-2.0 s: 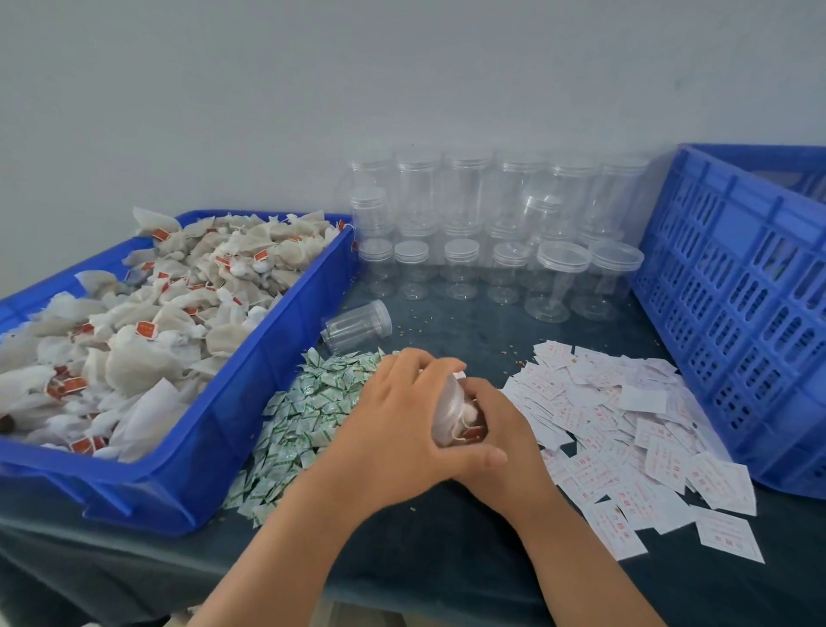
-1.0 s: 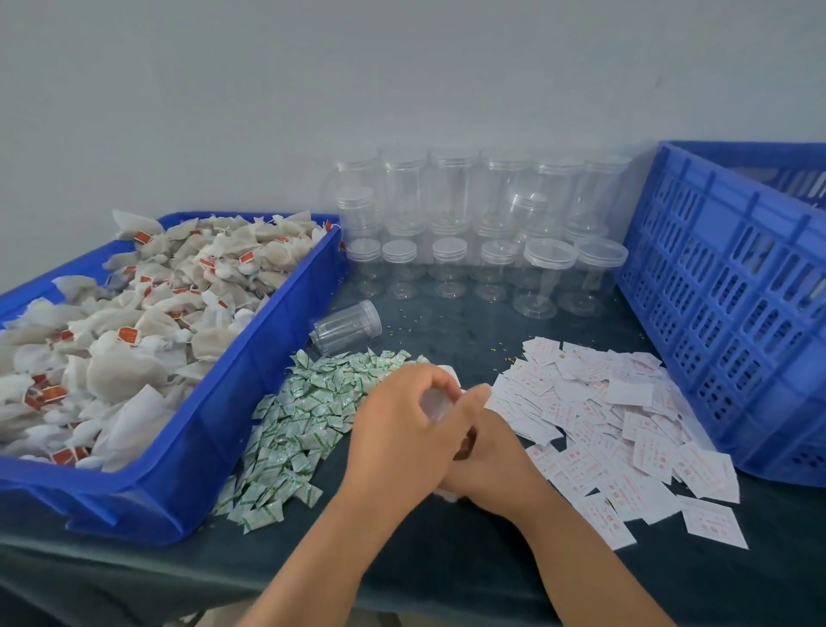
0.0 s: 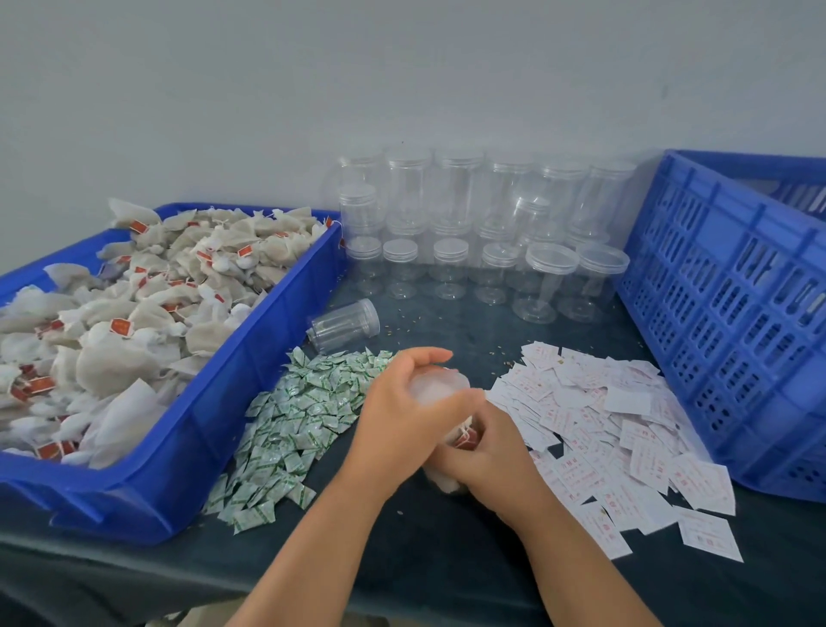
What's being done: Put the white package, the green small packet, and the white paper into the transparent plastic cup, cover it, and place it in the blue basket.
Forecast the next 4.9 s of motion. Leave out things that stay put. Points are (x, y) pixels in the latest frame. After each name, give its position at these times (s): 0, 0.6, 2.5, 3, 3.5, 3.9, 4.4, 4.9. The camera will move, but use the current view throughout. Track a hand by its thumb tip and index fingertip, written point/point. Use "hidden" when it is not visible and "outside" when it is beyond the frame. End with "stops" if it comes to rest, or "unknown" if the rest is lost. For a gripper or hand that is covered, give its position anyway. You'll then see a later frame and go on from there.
clear plastic jar with tea bags: (450, 437) (532, 385) hidden hidden hidden hidden hidden hidden
translucent screw lid: (439, 387) (542, 360) hidden hidden hidden hidden hidden hidden
small clear plastic jar: (341, 328) (341, 328) (341, 328) (341, 328) (341, 328) (351, 301) (479, 357) (442, 373)
translucent screw lid: (368, 318) (368, 318) (368, 318) (368, 318) (368, 318) (372, 286) (484, 327) (425, 337)
left hand: (480, 396)/(454, 356) (432, 277)/(473, 297) (687, 374)/(732, 387) (526, 297)/(560, 303) (339, 318)/(318, 289) (357, 318)/(324, 297) (455, 388)/(462, 325) (452, 337)/(449, 302)
right hand: (429, 448)/(435, 444) (498, 380)/(542, 343) outside (564, 325)/(545, 352) (470, 370)/(487, 410) (478, 370)/(486, 412) (443, 376)/(458, 357) (411, 400)/(436, 381)

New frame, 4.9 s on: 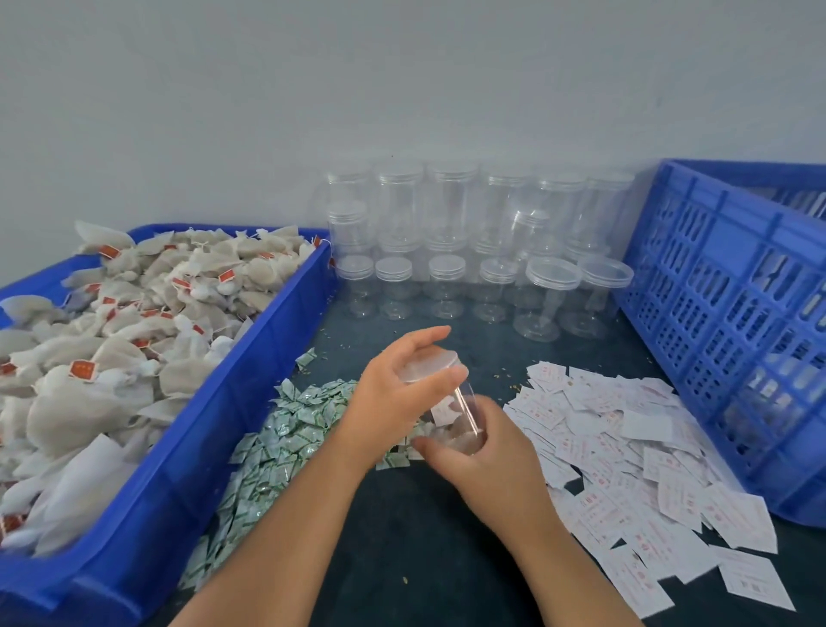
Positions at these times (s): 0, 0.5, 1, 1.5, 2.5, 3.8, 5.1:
small clear plastic jar: (448, 406) (443, 412) (456, 406) (454, 413) (517, 379) (464, 404) (439, 423)
translucent screw lid: (429, 367) (426, 372) (449, 365) (420, 383) hidden hidden hidden
left hand: (461, 369)/(454, 329) (460, 390)/(461, 336) (456, 396)/(448, 330) (458, 386)/(443, 362) (437, 367)/(423, 382) (193, 367)/(193, 364) (392, 353)/(408, 362)
right hand: (417, 440)/(442, 415) (415, 453)/(428, 420) (425, 438)/(443, 398) (425, 438)/(464, 391) (477, 396)/(516, 375) (435, 437)/(457, 402) (411, 463)/(444, 419)

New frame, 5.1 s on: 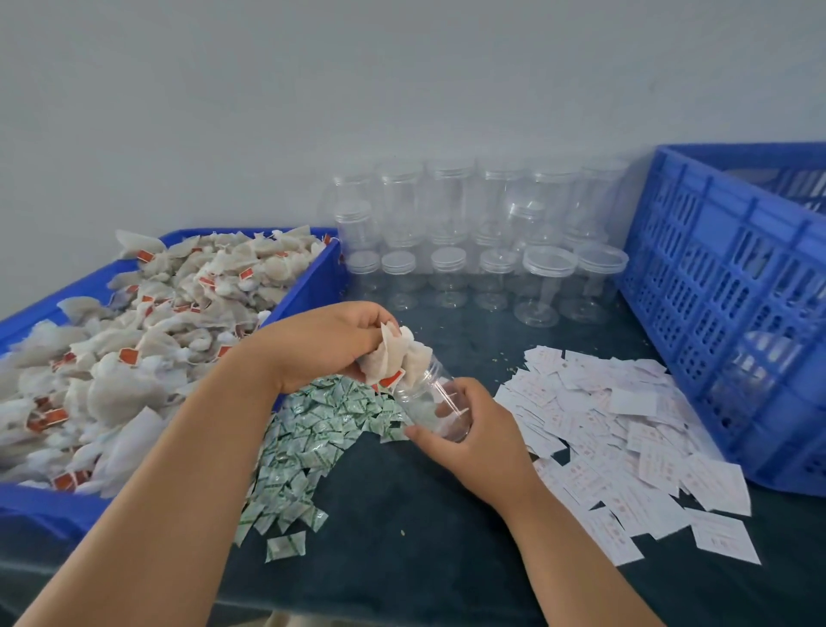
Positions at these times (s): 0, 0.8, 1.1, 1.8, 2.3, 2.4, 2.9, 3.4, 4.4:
small clear plastic jar: (432, 398) (437, 394) (440, 393) (437, 399) (439, 395) (439, 387) (444, 386) stops
bunch of white tea bags: (392, 358) (411, 356) (406, 351) (418, 385) (434, 389) (434, 380) (446, 387) (450, 390) (453, 391)
left hand: (388, 336)/(402, 344) (395, 337)/(400, 333) (406, 331)/(412, 310) (394, 361)/(420, 336) (440, 330)/(423, 333) (421, 309)/(418, 326) (402, 318)/(417, 333) (418, 364)/(418, 349) (369, 365)/(367, 359)
right hand: (406, 432)/(438, 395) (409, 425)/(441, 389) (412, 421)/(444, 389) (405, 427)/(439, 389) (408, 424)/(440, 391) (411, 421)/(442, 388) (415, 417)/(444, 389) stops

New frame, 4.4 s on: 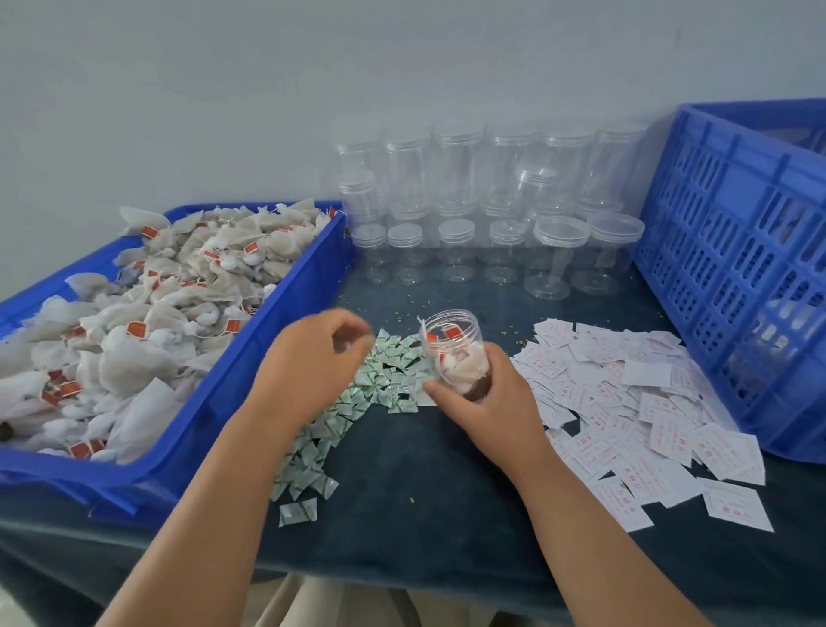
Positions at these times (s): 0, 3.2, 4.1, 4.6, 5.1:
small clear plastic jar: (458, 354) (468, 353) (471, 351) stops
white paper slip with red print: hidden (436, 282) (462, 320) (468, 328) (470, 327)
left hand: (376, 336)/(374, 331) (434, 278)/(438, 285) (448, 288)/(450, 309) (456, 292)/(473, 325) (416, 272)/(459, 298)
right hand: (426, 385)/(455, 360) (434, 375)/(469, 339) (436, 374)/(473, 347) (437, 370)/(473, 347) (441, 369)/(476, 343)

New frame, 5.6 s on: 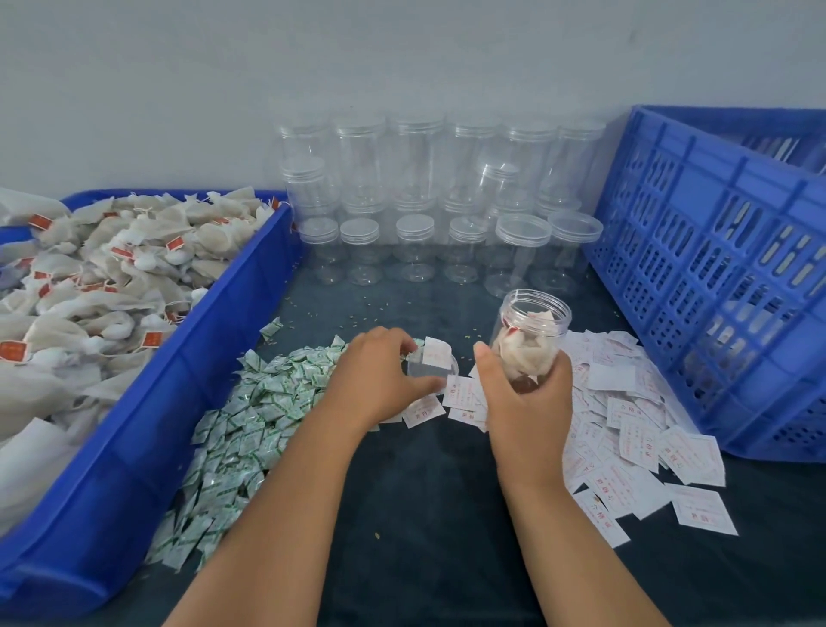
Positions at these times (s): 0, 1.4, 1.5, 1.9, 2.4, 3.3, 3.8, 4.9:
small clear plastic jar: (528, 339) (432, 366) (435, 367) (422, 389) (424, 391) (431, 385) (435, 367) outside
translucent screw lid: (427, 366) (413, 323) (419, 327) (412, 336) (411, 337) (425, 332) (438, 318) hidden
bunch of white tea bags: (527, 349) (428, 366) (433, 366) (420, 385) (423, 387) (431, 381) (434, 368) outside
left hand: (443, 380)/(414, 349) (406, 289)/(436, 307) (421, 299)/(439, 319) (426, 308)/(442, 321) (426, 326)/(439, 316) (440, 330)/(454, 300) (408, 273)/(454, 299) (750, 394)/(755, 351)
right hand: (482, 344)/(518, 338) (407, 391)/(451, 359) (407, 385)/(449, 360) (407, 393)/(401, 370) (404, 396)/(406, 366) (410, 393)/(409, 365) (456, 360)/(449, 343) outside

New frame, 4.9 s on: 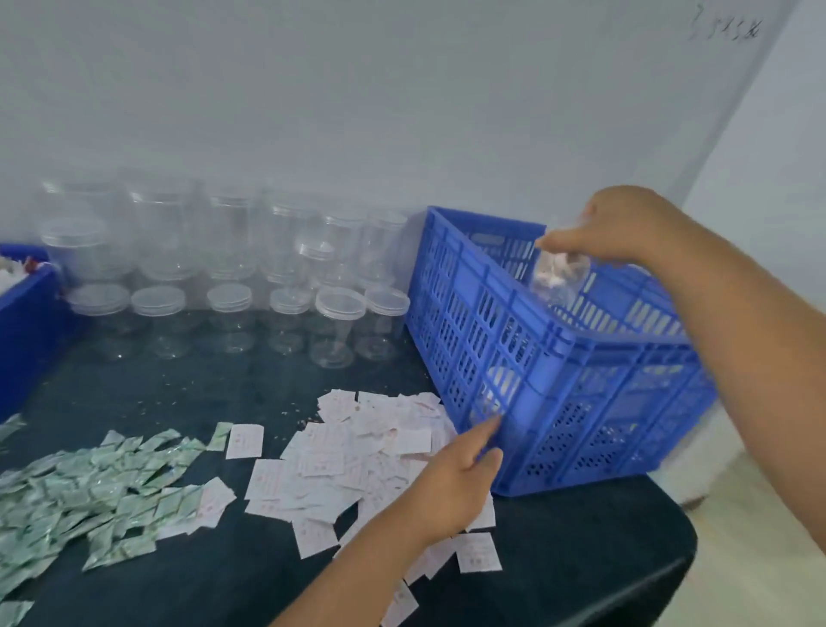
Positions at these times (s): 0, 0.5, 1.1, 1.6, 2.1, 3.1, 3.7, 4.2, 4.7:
small clear plastic jar: (84, 252) (84, 252) (84, 252) (84, 252) (124, 309) (223, 448) (220, 474) (281, 389) (281, 394)
translucent screw lid: (74, 231) (74, 231) (74, 231) (74, 231) (96, 272) (169, 401) (142, 435) (102, 404) (213, 491)
left hand: (498, 448)/(502, 411) (469, 434)/(491, 416) (436, 388)/(478, 400) (259, 341)/(278, 348) (136, 261)/(72, 212) (219, 404)/(199, 346) (196, 420)/(201, 350) (162, 376)/(149, 377) (236, 466)/(217, 433)

